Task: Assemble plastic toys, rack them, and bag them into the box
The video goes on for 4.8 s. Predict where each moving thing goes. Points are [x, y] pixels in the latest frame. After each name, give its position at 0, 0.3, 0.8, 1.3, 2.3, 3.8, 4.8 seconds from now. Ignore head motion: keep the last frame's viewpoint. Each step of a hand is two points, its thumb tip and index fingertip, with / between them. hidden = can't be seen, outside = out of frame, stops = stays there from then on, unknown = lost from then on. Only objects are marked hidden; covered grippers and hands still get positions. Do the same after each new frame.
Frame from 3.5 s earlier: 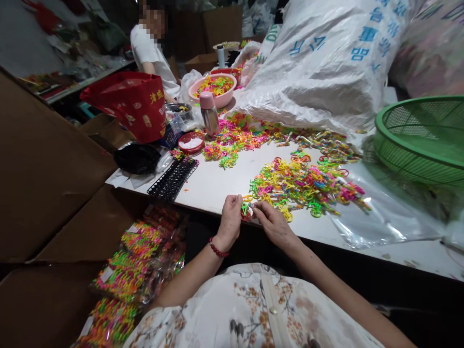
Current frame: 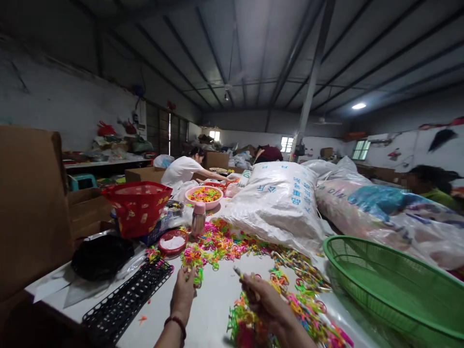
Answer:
lime and yellow toy bicycle: [195, 273] [204, 309] outside outside outside hidden hidden
left hand: [196, 267]/[193, 271] [206, 296]/[202, 304] [220, 347]/[215, 336] outside [221, 347]/outside [214, 284]/[207, 288] [216, 340]/[219, 337]
right hand: [243, 277]/[244, 286] outside outside outside outside [271, 328]/[269, 309] outside

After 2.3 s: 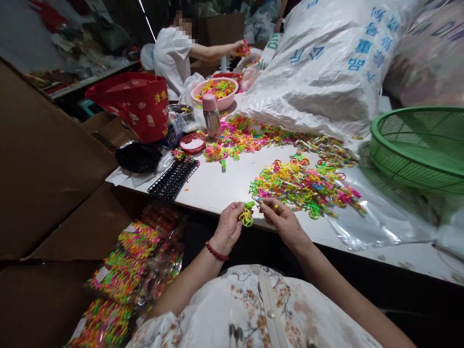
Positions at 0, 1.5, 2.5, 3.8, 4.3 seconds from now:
left hand: [246, 201]/[242, 205] [236, 168]/[230, 171] [240, 198]/[243, 196] [250, 207]/[247, 205] [245, 200]/[244, 204]
right hand: [261, 206]/[257, 203] [289, 190]/[289, 180] [255, 204]/[255, 205] [259, 208]/[256, 207] [254, 212]/[252, 211]

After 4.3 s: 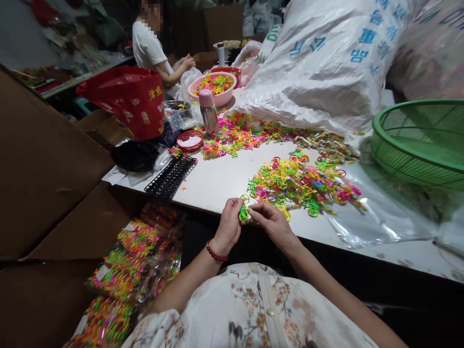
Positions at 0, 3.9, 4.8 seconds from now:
black plastic slotted rack: [171, 176] [169, 165] [230, 189]
green toy bicycle: [244, 213] [265, 182] [263, 199]
left hand: [243, 199]/[242, 203] [171, 177]/[168, 171] [215, 189]/[212, 190]
right hand: [252, 211]/[250, 210] [258, 187]/[259, 191] [257, 206]/[255, 206]

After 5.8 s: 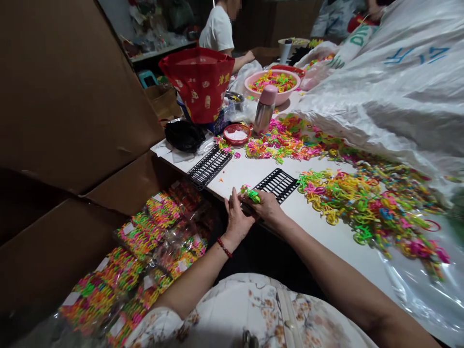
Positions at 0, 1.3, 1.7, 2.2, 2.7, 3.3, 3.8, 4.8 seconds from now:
black plastic slotted rack: [270, 190] [276, 190] [282, 193] [279, 187] stops
green toy bicycle: [250, 194] [251, 197] [256, 197] [251, 192] [248, 190] [250, 184] hidden hidden
yellow and green toy bicycle: hidden hidden hidden [320, 187] [252, 190] [254, 194] hidden hidden
multicolored toy bicycle: hidden hidden hidden hidden hidden hidden [350, 193] [253, 194]
left hand: [258, 212]/[236, 187] [242, 194]/[238, 178] [267, 201]/[258, 180] [254, 195]/[254, 176] [251, 197]/[250, 179] [255, 200]/[260, 181] [259, 199]/[266, 185] [253, 197]/[261, 178]
right hand: [245, 200]/[243, 199] [261, 206]/[258, 195] [342, 207]/[348, 216] [312, 196]/[310, 196] [252, 195]/[250, 197] [250, 198]/[246, 199] [346, 197]/[339, 196] [251, 198]/[246, 195]

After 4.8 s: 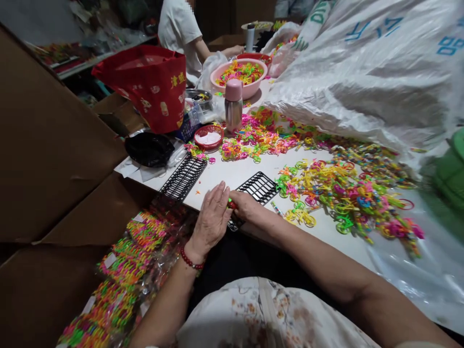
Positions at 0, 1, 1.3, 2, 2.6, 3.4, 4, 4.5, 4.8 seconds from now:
black plastic slotted rack: [250, 197] [244, 205] stops
yellow and pink toy bicycle: hidden [253, 208] [265, 193] [249, 187] [225, 200] [226, 204] hidden hidden hidden
yellow and green toy bicycle: hidden hidden hidden [274, 192] [274, 192] [275, 193] [227, 192] [238, 202] [240, 202]
left hand: [228, 210]/[231, 190] [221, 205]/[226, 193] [222, 206]/[225, 192] [219, 206]/[218, 186] [221, 207]/[219, 185] [226, 206]/[230, 199] [226, 207]/[230, 192] [232, 209]/[237, 192] [232, 206]/[237, 192]
right hand: [230, 207]/[224, 205] [261, 206]/[258, 205] [278, 190]/[273, 190] [242, 195]/[243, 196] [226, 205]/[222, 205] [276, 202]/[276, 203] [230, 203]/[226, 200] [261, 199]/[254, 193] [301, 194]/[297, 194]

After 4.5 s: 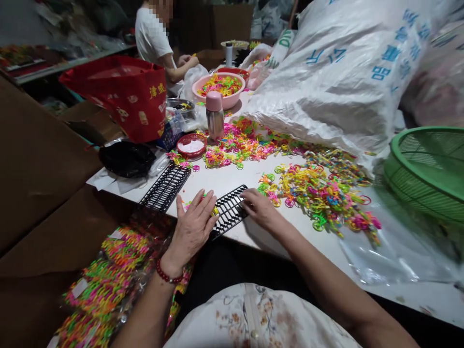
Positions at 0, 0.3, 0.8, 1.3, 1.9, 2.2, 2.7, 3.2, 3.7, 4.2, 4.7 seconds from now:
pink and yellow toy bicycle: [273, 198] [280, 195] [231, 194] [217, 205] [220, 208] [219, 209] [218, 206] hidden hidden hidden hidden
bright green toy bicycle: [265, 185] [265, 185] [265, 185] [265, 185] [261, 190] [234, 193] [221, 201] [228, 205] hidden hidden hidden
orange toy bicycle with green wheels: hidden hidden hidden hidden hidden [267, 182] [267, 182] [269, 181] [233, 191] [226, 200] [240, 202]
left hand: [216, 217]/[220, 199] [216, 213]/[220, 199] [213, 213]/[219, 198] [214, 213]/[218, 195] [220, 213]/[224, 199] [219, 214]/[222, 200] [219, 214]/[221, 194] [225, 214]/[228, 196] [222, 214]/[227, 198] [223, 216]/[228, 193] [229, 214]/[234, 197]
right hand: [245, 204]/[238, 198] [281, 197]/[277, 197] [230, 200]/[229, 203] [219, 211]/[211, 207] [272, 196]/[267, 195] [230, 199]/[230, 199] [226, 208]/[216, 205] [271, 189]/[268, 189] [227, 196]/[227, 197] [226, 205]/[221, 205] [335, 195]/[333, 195]

